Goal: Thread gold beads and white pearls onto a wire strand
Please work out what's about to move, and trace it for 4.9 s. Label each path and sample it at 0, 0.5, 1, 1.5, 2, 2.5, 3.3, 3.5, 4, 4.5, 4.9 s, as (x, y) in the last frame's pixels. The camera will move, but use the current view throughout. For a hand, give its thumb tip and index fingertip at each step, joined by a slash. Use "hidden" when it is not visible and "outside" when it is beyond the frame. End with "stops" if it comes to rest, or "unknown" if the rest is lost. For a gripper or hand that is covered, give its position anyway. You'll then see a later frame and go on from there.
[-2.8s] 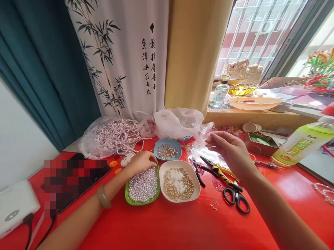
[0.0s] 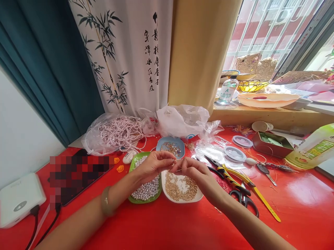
thin wire strand: (177, 162) (177, 162) (178, 164) (181, 160) (184, 158) (177, 163) (176, 164) (176, 164) (176, 165) (176, 164) (179, 163)
left hand: (174, 161)/(174, 159) (175, 163)/(173, 159) (177, 167)/(177, 161) (174, 183)/(174, 180) (176, 186)/(176, 188) (172, 157)/(173, 155) (171, 156)/(173, 155) (171, 156)/(173, 156) (172, 156)/(173, 156) (173, 158)/(175, 157) (160, 157)/(162, 156)
right hand: (184, 170)/(187, 175) (184, 171)/(184, 175) (180, 169)/(181, 174) (183, 158)/(183, 162) (185, 157)/(184, 161) (178, 166)/(179, 172) (175, 167)/(177, 174) (176, 168)/(177, 175) (176, 169)/(177, 174) (176, 167)/(177, 173) (179, 164)/(180, 169)

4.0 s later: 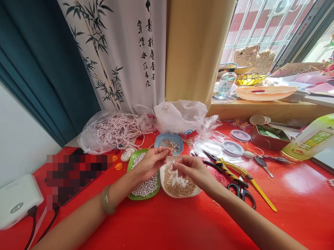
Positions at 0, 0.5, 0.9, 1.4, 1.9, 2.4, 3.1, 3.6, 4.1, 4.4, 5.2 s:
white pearl: hidden hidden hidden hidden hidden hidden hidden (155, 158) (165, 156) (166, 156) (168, 158)
left hand: (169, 152)/(171, 152) (171, 153)/(173, 153) (159, 154)/(160, 152) (151, 155)/(153, 154) (151, 157)/(151, 157) (151, 159)/(154, 157) (151, 161)/(153, 161) (156, 158)/(157, 157) (166, 155)/(166, 155) (166, 156)/(167, 155) (167, 158)/(168, 157)
right hand: (174, 165)/(175, 169) (174, 163)/(175, 169) (177, 159)/(178, 164) (176, 159)/(177, 164) (176, 160)/(177, 164) (176, 160)/(176, 165) (175, 161)/(176, 166) (172, 168)/(175, 175) (170, 168)/(174, 177) stops

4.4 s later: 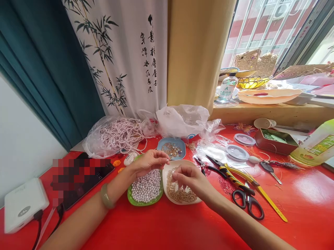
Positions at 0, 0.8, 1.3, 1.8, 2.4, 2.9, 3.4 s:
thin wire strand: (173, 171) (172, 170) (173, 170) (176, 168) (178, 167) (179, 176) (179, 177)
white pearl: (168, 161) (170, 163) (172, 167) (176, 166) (178, 164) hidden hidden
small gold bead: hidden hidden hidden hidden (175, 178) (175, 167) (175, 167)
left hand: (168, 161)/(169, 160) (169, 163)/(170, 162) (172, 167)/(172, 161) (171, 190)/(173, 184) (175, 180)/(176, 182) (175, 166)/(176, 168) (176, 166)/(176, 167)
right hand: (172, 174)/(176, 182) (172, 174)/(175, 182) (173, 173)/(175, 180) (177, 169)/(177, 173) (178, 166)/(179, 172) (180, 177)/(182, 186) (181, 180)/(182, 187)

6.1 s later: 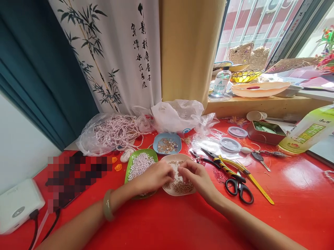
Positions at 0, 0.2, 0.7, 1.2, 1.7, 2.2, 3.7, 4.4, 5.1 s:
white pearl: hidden hidden hidden hidden hidden hidden (165, 157) (171, 161) (171, 162)
left hand: (173, 179)/(174, 182) (175, 168)/(175, 169) (173, 162)/(174, 162) (173, 161)/(172, 160) (173, 160)/(173, 162) (173, 162)/(174, 163) (164, 158)/(165, 157) (171, 162)/(172, 160) (171, 162)/(173, 161)

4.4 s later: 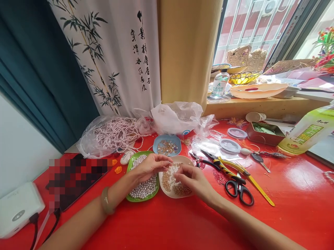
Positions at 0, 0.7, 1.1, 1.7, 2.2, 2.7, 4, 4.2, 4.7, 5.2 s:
thin wire strand: (175, 171) (175, 171) (174, 171) (175, 171) (175, 170) (175, 170) (174, 168) (174, 168) (174, 168) (178, 162)
white pearl: (171, 163) (171, 163) (172, 165) (172, 165) (172, 164) (172, 164) (173, 165) (174, 167) (173, 166) (177, 166)
left hand: (170, 164)/(171, 162) (170, 164)/(172, 163) (171, 166)/(174, 165) (171, 167)/(171, 165) (171, 167)/(171, 164) (171, 166)/(171, 164) (173, 167)/(172, 163) (174, 169)/(173, 166) (174, 165)/(174, 165) (161, 168)/(163, 169)
right hand: (176, 174)/(178, 182) (177, 176)/(179, 183) (176, 176)/(180, 182) (177, 177)/(180, 183) (177, 176)/(178, 182) (176, 175)/(178, 182) (175, 170)/(177, 181) (173, 171)/(174, 178) (175, 170)/(173, 174) (181, 160)/(179, 165)

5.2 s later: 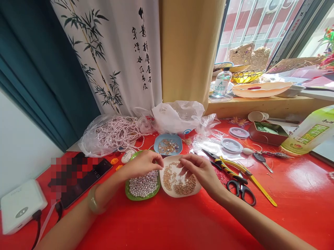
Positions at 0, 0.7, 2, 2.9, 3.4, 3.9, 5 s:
thin wire strand: (180, 161) (199, 142) (179, 170) stops
left hand: (162, 168)/(164, 168) (178, 191)/(180, 191) (176, 168)/(174, 167) stops
right hand: (182, 160)/(181, 164) (205, 142)/(200, 143) (183, 173)/(182, 177) (182, 175)/(181, 180) (182, 174)/(181, 180) stops

